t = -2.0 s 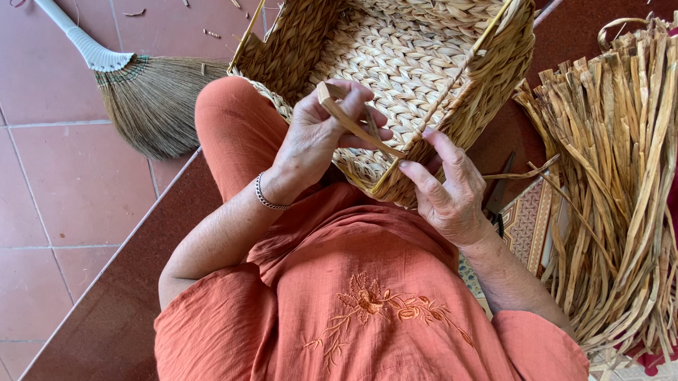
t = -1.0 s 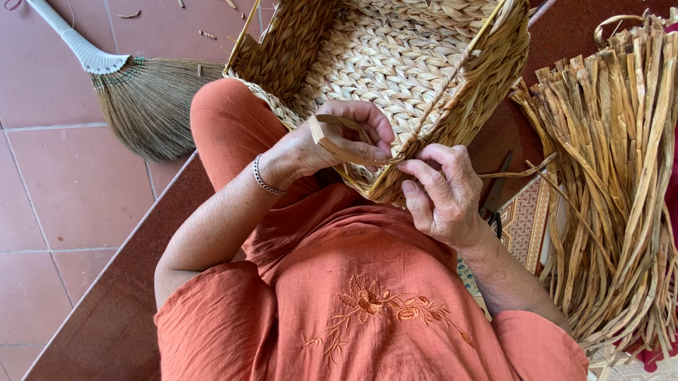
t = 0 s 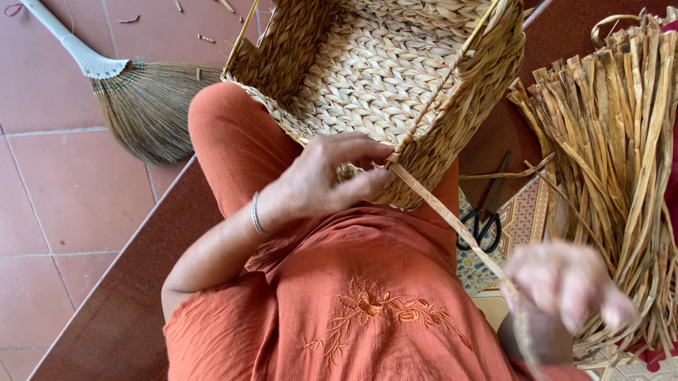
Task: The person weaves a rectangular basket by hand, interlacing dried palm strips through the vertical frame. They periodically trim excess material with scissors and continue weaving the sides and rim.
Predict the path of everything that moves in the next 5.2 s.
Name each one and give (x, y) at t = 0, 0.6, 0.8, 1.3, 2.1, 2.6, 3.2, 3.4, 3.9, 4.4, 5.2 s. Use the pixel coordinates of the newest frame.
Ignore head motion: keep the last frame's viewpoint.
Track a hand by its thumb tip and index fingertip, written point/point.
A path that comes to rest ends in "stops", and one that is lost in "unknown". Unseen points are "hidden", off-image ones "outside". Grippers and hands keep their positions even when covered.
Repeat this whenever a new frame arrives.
dried palm weaving strip: (466, 235) (416, 270) (423, 276) (303, 114) (311, 87) (332, 117) (328, 133) (328, 131) (335, 131) (454, 235) (413, 274)
left hand: (379, 179)/(387, 156) (382, 176)/(384, 152) (386, 174)/(384, 147) (333, 130)/(341, 114) (289, 90)/(291, 57) (354, 125)/(361, 122) (371, 161)/(378, 138) (373, 161)/(383, 134) (382, 167)/(386, 133) (367, 164)/(385, 153) (375, 182)/(370, 175)
right hand: (622, 330)/(572, 332) (402, 215)/(413, 223) (406, 227)/(416, 235) (405, 172)/(410, 162) (390, 189)/(389, 168) (392, 189)/(397, 167) (393, 191)/(402, 166) (394, 185)/(401, 167) (388, 183)/(405, 170) (560, 332)/(558, 327) (388, 216)/(407, 229)

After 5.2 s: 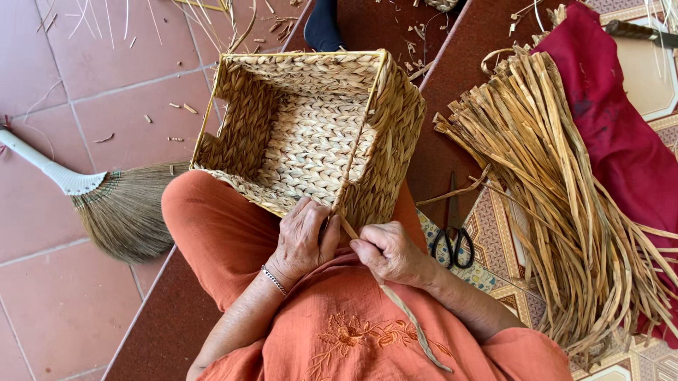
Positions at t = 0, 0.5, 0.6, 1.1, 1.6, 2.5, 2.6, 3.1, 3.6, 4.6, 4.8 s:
dried palm weaving strip: (390, 292) (390, 295) (391, 295) (267, 169) (279, 170) (274, 152) (279, 168) (295, 187) (288, 194) (299, 193) (298, 193)
left hand: (336, 217)/(330, 211) (332, 221)/(325, 208) (336, 233)/(328, 207) (309, 188)/(313, 178) (278, 157)/(196, 132) (273, 163)/(266, 142) (257, 155)/(255, 151) (314, 193)/(312, 179) (321, 191)/(316, 181) (338, 208)/(334, 192) (339, 206)/(335, 188)
right hand: (355, 244)/(375, 253) (354, 257)/(369, 262) (355, 259)/(368, 261) (354, 214)/(354, 202) (355, 216)/(343, 207) (354, 223)/(343, 211) (356, 223)/(343, 211) (358, 222)/(344, 210) (357, 223)/(344, 210) (349, 221)/(350, 208) (348, 220)/(352, 208)

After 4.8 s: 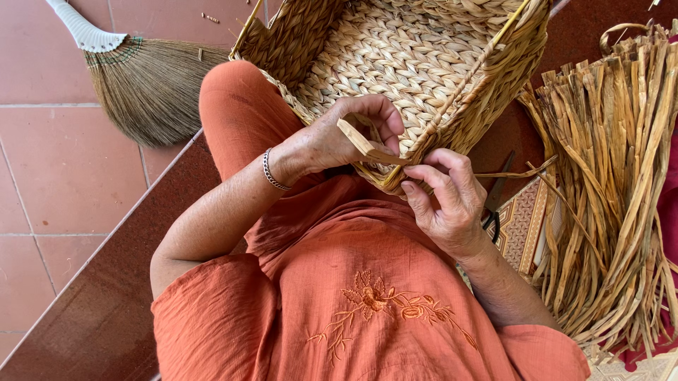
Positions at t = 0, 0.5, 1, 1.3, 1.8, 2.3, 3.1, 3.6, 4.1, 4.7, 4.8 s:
dried palm weaving strip: (350, 131) (346, 141) (414, 193) (449, 249) (435, 264) (461, 263) (332, 84) (337, 85) (349, 116) (356, 125) (356, 127)
left hand: (395, 162)/(396, 138) (394, 165)/(403, 142) (387, 169)/(397, 154) (386, 175)/(395, 154) (398, 186)/(388, 161) (394, 177)/(391, 165) (320, 58)/(230, 2) (331, 68)/(329, 49) (379, 140)/(379, 127) (390, 149)/(386, 136) (391, 150)/(387, 138)
right hand: (400, 181)/(411, 169) (395, 180)/(414, 165) (445, 220)/(453, 226) (515, 312)/(513, 308) (426, 208)/(412, 222) (428, 211)/(429, 231) (380, 200)/(394, 173) (382, 189)/(397, 176) (384, 187)/(403, 171) (397, 178)/(413, 170) (400, 176)/(414, 171)

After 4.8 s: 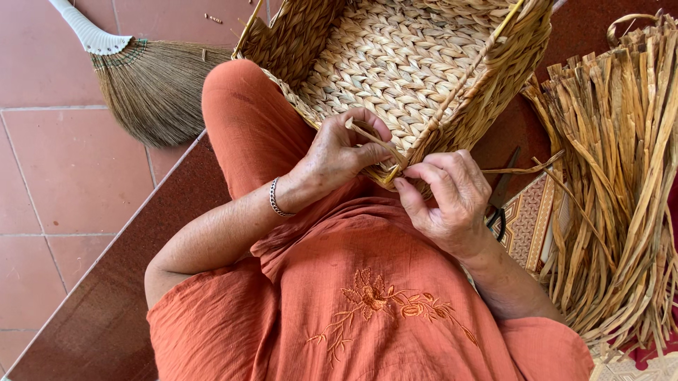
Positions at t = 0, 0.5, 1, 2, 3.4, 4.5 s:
dried palm weaving strip: (355, 127) (406, 180) (441, 225) (421, 253) (336, 124) (361, 162)
left hand: (390, 150)/(386, 137) (387, 159)/(386, 147) (395, 173)/(387, 150) (394, 186)/(390, 154) (338, 107)/(340, 87) (389, 165)/(390, 158)
right hand: (399, 176)/(414, 171) (452, 215)/(457, 221) (486, 265)/(489, 264) (402, 221)/(413, 226) (384, 186)/(403, 173) (388, 185)/(413, 173)

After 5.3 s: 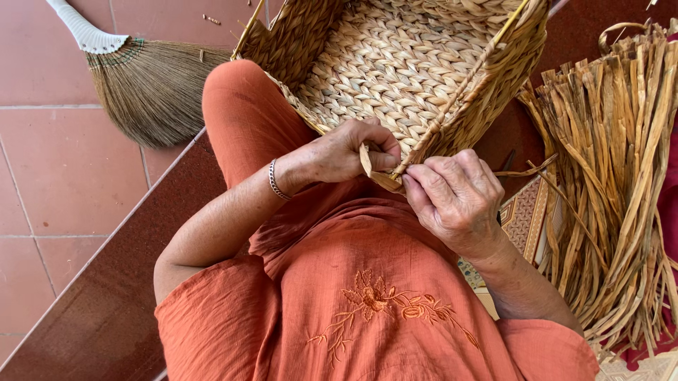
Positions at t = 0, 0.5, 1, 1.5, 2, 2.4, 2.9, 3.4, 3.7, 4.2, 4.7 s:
rectangular woven basket: (400, 66) (399, 64) (401, 65) (398, 65) (390, 67) (389, 65) (386, 66) (384, 59) (392, 57) (399, 51) (408, 48)
dried palm weaving strip: (367, 163) (366, 163) (369, 161) (369, 165) (436, 231) (424, 195) (397, 254) (312, 128) (340, 99) (400, 78) (449, 104)
left hand: (394, 165)/(394, 161) (394, 169)/(396, 160) (398, 168)/(398, 164) (386, 168)/(398, 161) (384, 197)/(385, 161) (385, 189)/(386, 156) (382, 187)/(389, 156) (343, 142)/(343, 121) (336, 90)/(266, 22) (383, 69)/(369, 56) (437, 127)/(454, 109)
right hand: (408, 172)/(413, 166) (412, 173)/(416, 170) (409, 177)/(412, 169) (426, 178)/(426, 180) (479, 284)/(480, 288) (440, 179)/(410, 203) (396, 228)/(405, 237) (390, 184)/(403, 165) (377, 176)/(419, 141) (429, 161)/(470, 122) (419, 155)/(472, 130)

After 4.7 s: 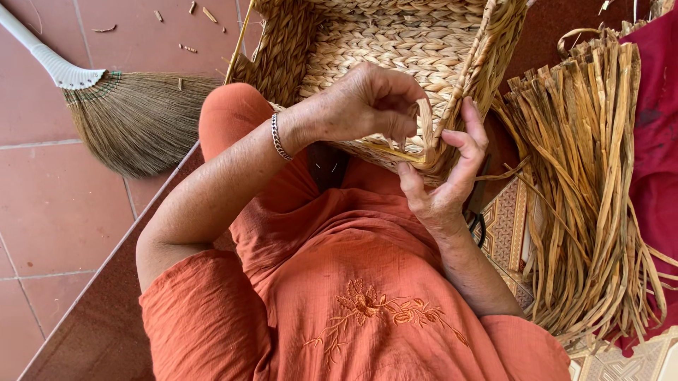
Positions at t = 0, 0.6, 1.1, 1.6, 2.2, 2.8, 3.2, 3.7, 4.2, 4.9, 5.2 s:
rectangular woven basket: (383, 61) (384, 63) (390, 63) (391, 59) (388, 62) (385, 64) (384, 69) (397, 71) (407, 72) (400, 72) (399, 71)
dried palm weaving strip: (425, 111) (431, 124) (428, 125) (450, 129) (445, 142) (410, 145) (420, 209) (449, 208) (427, 176) (421, 185) (419, 187)
left hand: (415, 132)/(430, 115) (409, 154)/(418, 140) (413, 150)/(435, 132) (408, 158)/(428, 133) (411, 151)/(413, 142) (388, 166)/(409, 136) (397, 172)/(410, 148) (402, 175)/(403, 161) (407, 162)/(417, 153) (406, 164)/(410, 155) (407, 168)/(412, 158)
right hand: (401, 160)/(447, 133) (410, 159)/(452, 137) (411, 160)/(450, 150) (414, 159)/(452, 151) (414, 162)/(446, 159) (399, 166)/(399, 168) (439, 258)/(430, 253) (505, 250)/(495, 240) (438, 167)/(448, 165) (432, 176)/(442, 164) (429, 178)/(432, 166)

